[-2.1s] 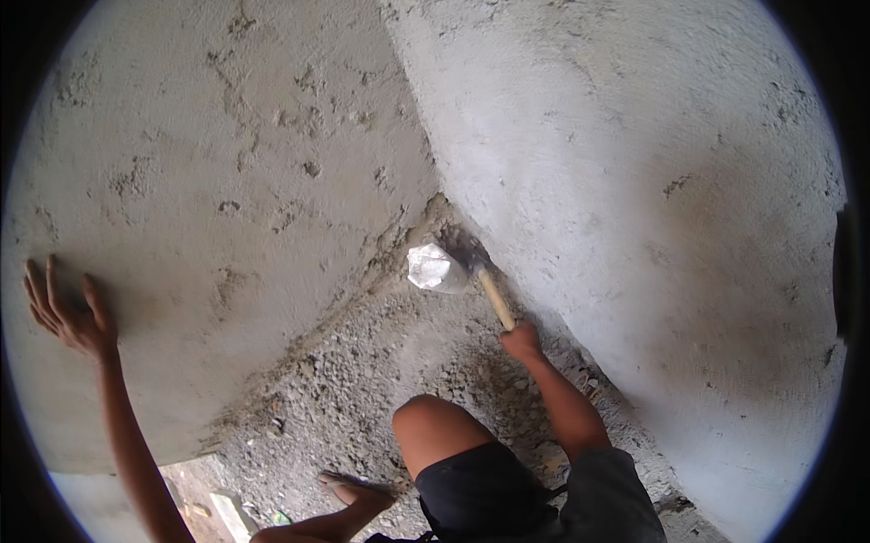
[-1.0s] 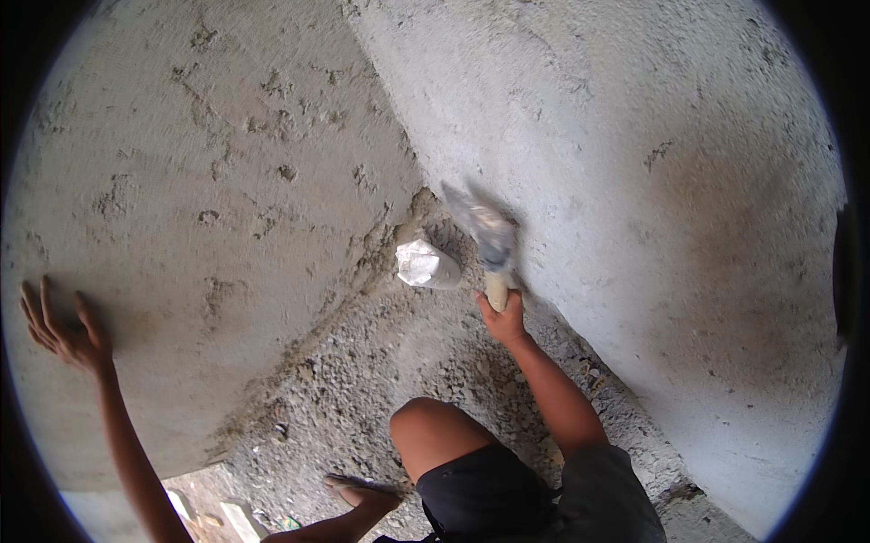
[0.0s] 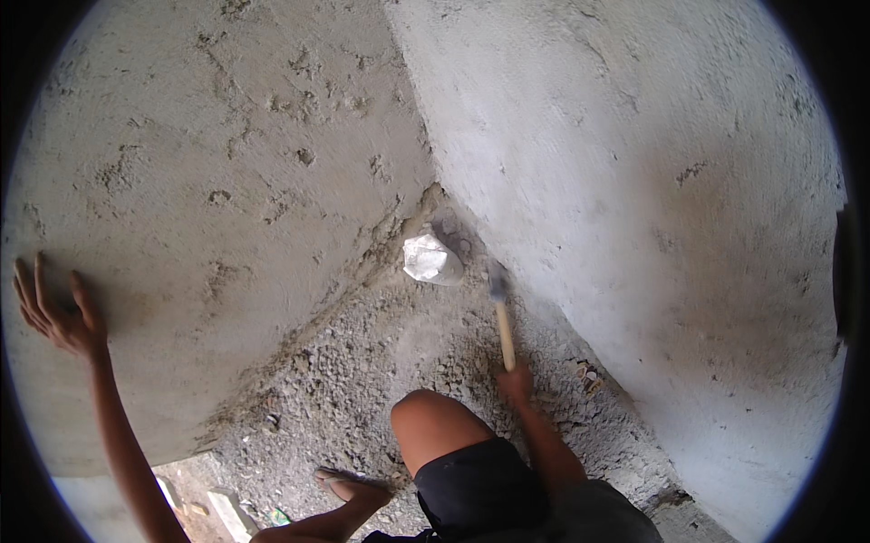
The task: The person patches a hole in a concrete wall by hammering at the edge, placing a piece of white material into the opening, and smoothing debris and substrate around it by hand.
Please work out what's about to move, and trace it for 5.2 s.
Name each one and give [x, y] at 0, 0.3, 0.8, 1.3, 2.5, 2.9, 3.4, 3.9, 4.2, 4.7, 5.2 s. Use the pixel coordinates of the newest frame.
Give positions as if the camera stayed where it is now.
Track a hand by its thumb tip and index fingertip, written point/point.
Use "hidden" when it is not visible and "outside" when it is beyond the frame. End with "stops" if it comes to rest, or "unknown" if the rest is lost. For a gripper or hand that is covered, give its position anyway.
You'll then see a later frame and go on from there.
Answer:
hatchet with wooden handle: [502, 312] [492, 302] [487, 287] [478, 245] [503, 249] [479, 261] [482, 270] [527, 265] [494, 279] [481, 265] [583, 244]
right hand: [499, 367]/[511, 366] [493, 374]/[505, 370] [504, 349]/[517, 340] [484, 294]/[493, 290] [482, 291]/[490, 292] [495, 325]/[502, 327] [501, 315]/[509, 316] [501, 285]/[505, 293] [506, 337]/[515, 341] [495, 303]/[503, 307] [491, 279]/[498, 282]

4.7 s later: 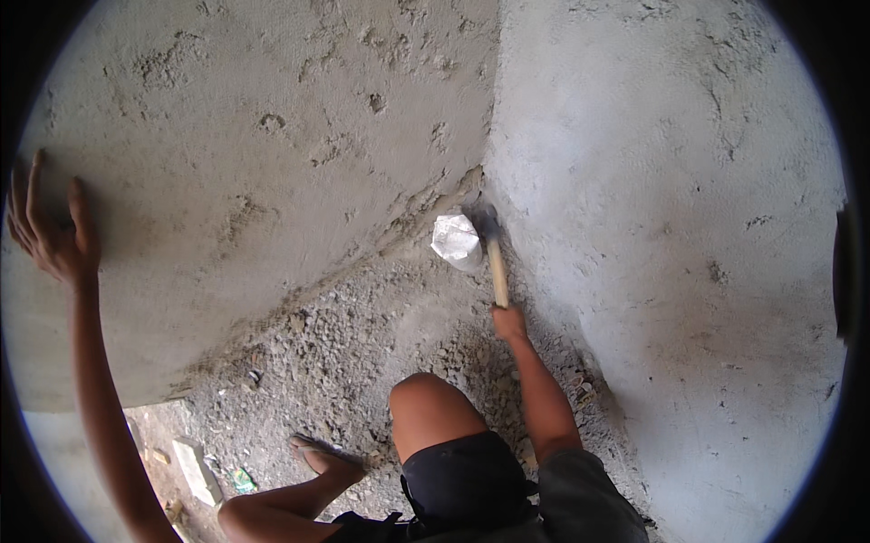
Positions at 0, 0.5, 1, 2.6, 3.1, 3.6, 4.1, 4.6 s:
hatchet with wooden handle: [495, 255] [614, 257] [499, 303] [399, 382] [410, 395] stops
right hand: [498, 296]/[505, 302] [513, 272]/[517, 276] [504, 368]/[514, 363] [454, 407]/[463, 401] [476, 398]/[485, 387] [498, 437]/[505, 433] [483, 438]/[487, 435] [486, 438]/[492, 436]

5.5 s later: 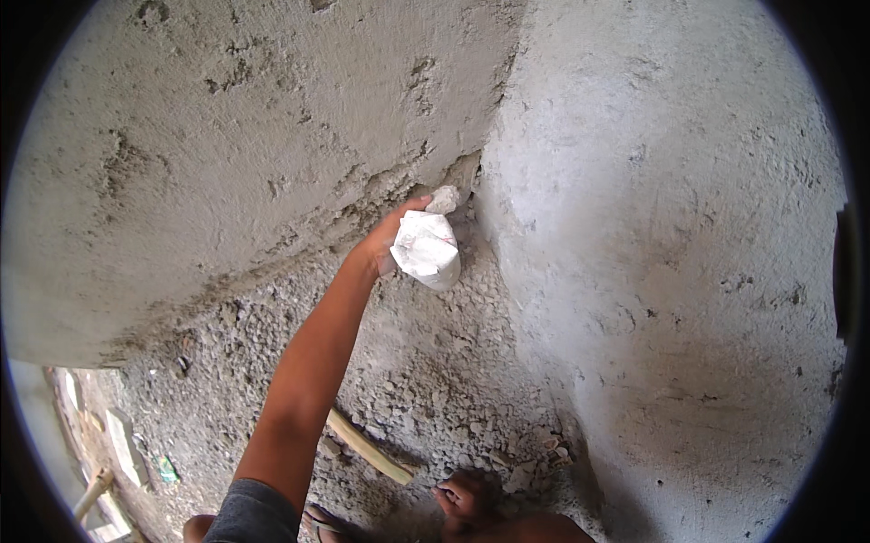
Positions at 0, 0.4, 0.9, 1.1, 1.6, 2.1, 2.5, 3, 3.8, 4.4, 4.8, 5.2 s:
gray concrete chunk: [443, 200] [441, 194] [325, 287] [319, 357] stops
left hand: [423, 196]/[442, 213] [421, 183]/[446, 198] [312, 291]/[352, 266] [338, 347]/[319, 313] [420, 301]/[408, 265] [494, 315]/[489, 280] [455, 258]/[453, 224] [480, 291]/[471, 257] [490, 296]/[479, 251] [498, 358]/[481, 335] [475, 275]/[470, 248] [441, 265]/[441, 246]

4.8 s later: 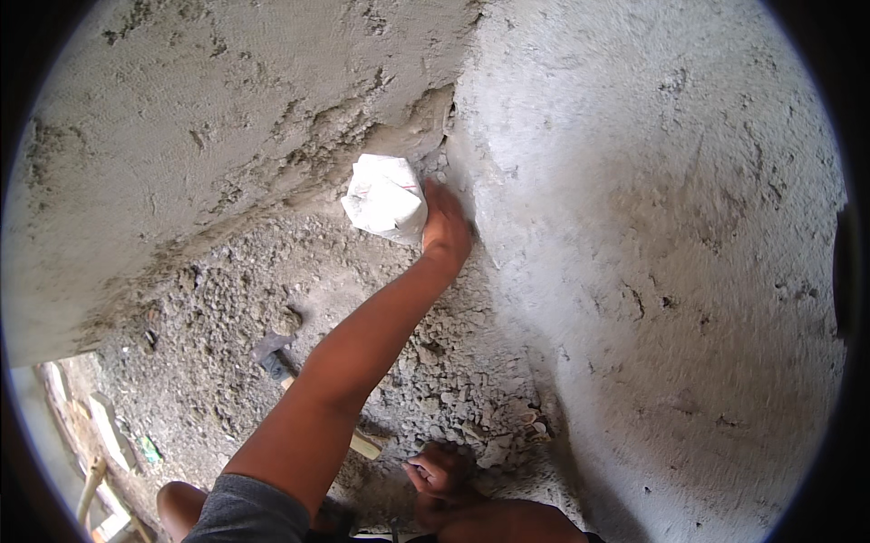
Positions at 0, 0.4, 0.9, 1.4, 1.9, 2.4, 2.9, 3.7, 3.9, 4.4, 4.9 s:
hatchet with wooden handle: [287, 380] [287, 380] [287, 380] [287, 380] [319, 408] [304, 390] [468, 356] [463, 224] [443, 221] [462, 250] [503, 265]
left hand: [458, 228]/[453, 198] [421, 217]/[421, 196] [432, 214]/[425, 195] [459, 237]/[459, 217] [376, 330]/[382, 317] [296, 265]/[301, 255] [265, 258]/[267, 243] [284, 309]/[283, 290] [285, 310]/[284, 293] [274, 300]/[273, 283] [244, 286]/[246, 278]
right hand: [409, 463]/[417, 463] [408, 465]/[416, 465] [410, 465]/[414, 462] [411, 463]/[416, 463] [378, 455]/[377, 430] [363, 451]/[368, 439] [464, 419]/[469, 402] [460, 298]/[476, 288] [453, 308]/[474, 291] [458, 315]/[477, 301] [512, 329]/[521, 320]

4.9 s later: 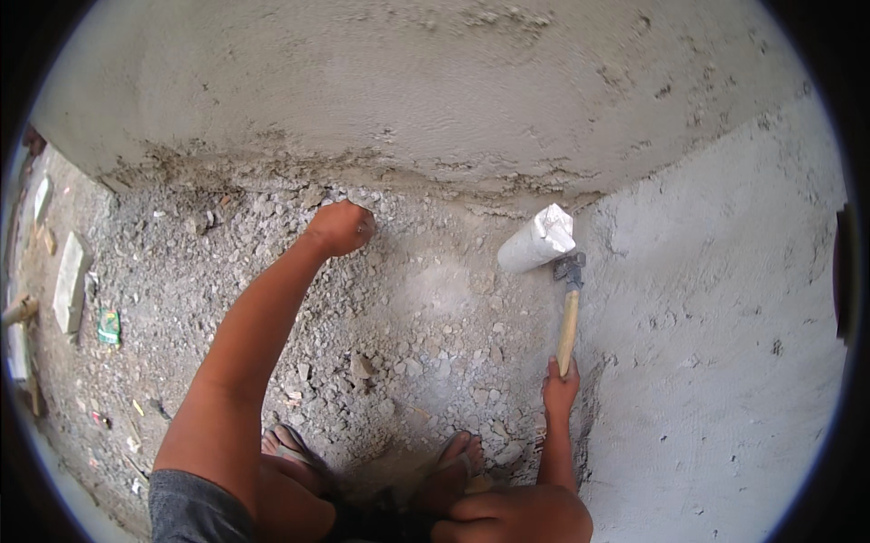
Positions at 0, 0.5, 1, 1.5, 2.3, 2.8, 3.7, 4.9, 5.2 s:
hatchet with wooden handle: [571, 310] [565, 290] [561, 282] [580, 251] [518, 222] [442, 253] [438, 256] [489, 295] [458, 246]
left hand: [368, 233]/[368, 227] [375, 239]/[374, 235] [275, 223]/[261, 210] [257, 240]/[231, 227] unknown
right hand: [548, 360]/[553, 357] [551, 326]/[556, 321] [560, 324]/[561, 320] [566, 312]/[559, 321] [455, 229]/[464, 235] [386, 258]/[386, 264] [400, 249]/[415, 254] [399, 260]/[391, 251] [414, 251]/[396, 254]

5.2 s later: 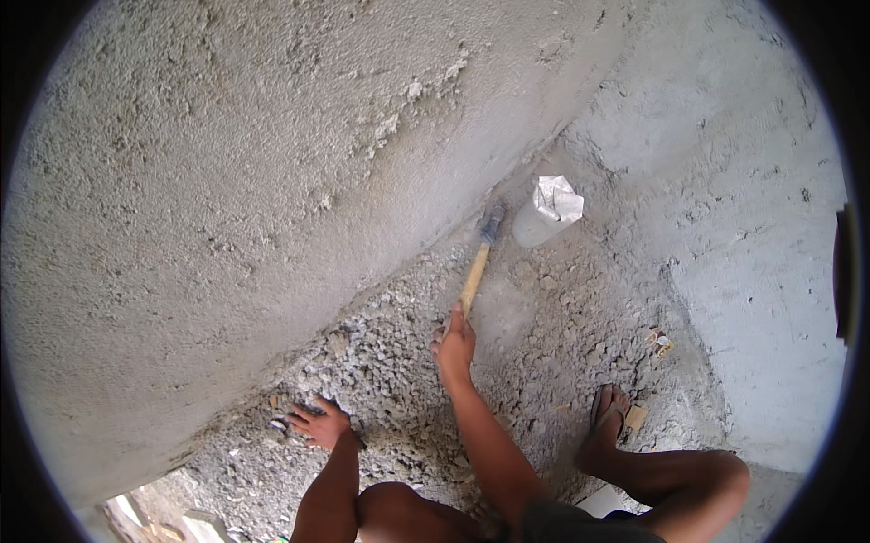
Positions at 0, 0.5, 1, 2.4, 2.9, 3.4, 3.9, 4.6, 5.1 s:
hatchet with wooden handle: [480, 261] [506, 237] [559, 267] [584, 294] [526, 269] [496, 275] [506, 265] [503, 242] [557, 277]
right hand: [457, 306]/[444, 319] [477, 289]/[465, 300] [481, 328]/[464, 324] [497, 332]/[484, 327] [493, 343]/[476, 349] [491, 321]/[478, 341] [497, 306]/[487, 321] [491, 282]/[479, 299] [497, 312]/[484, 321]

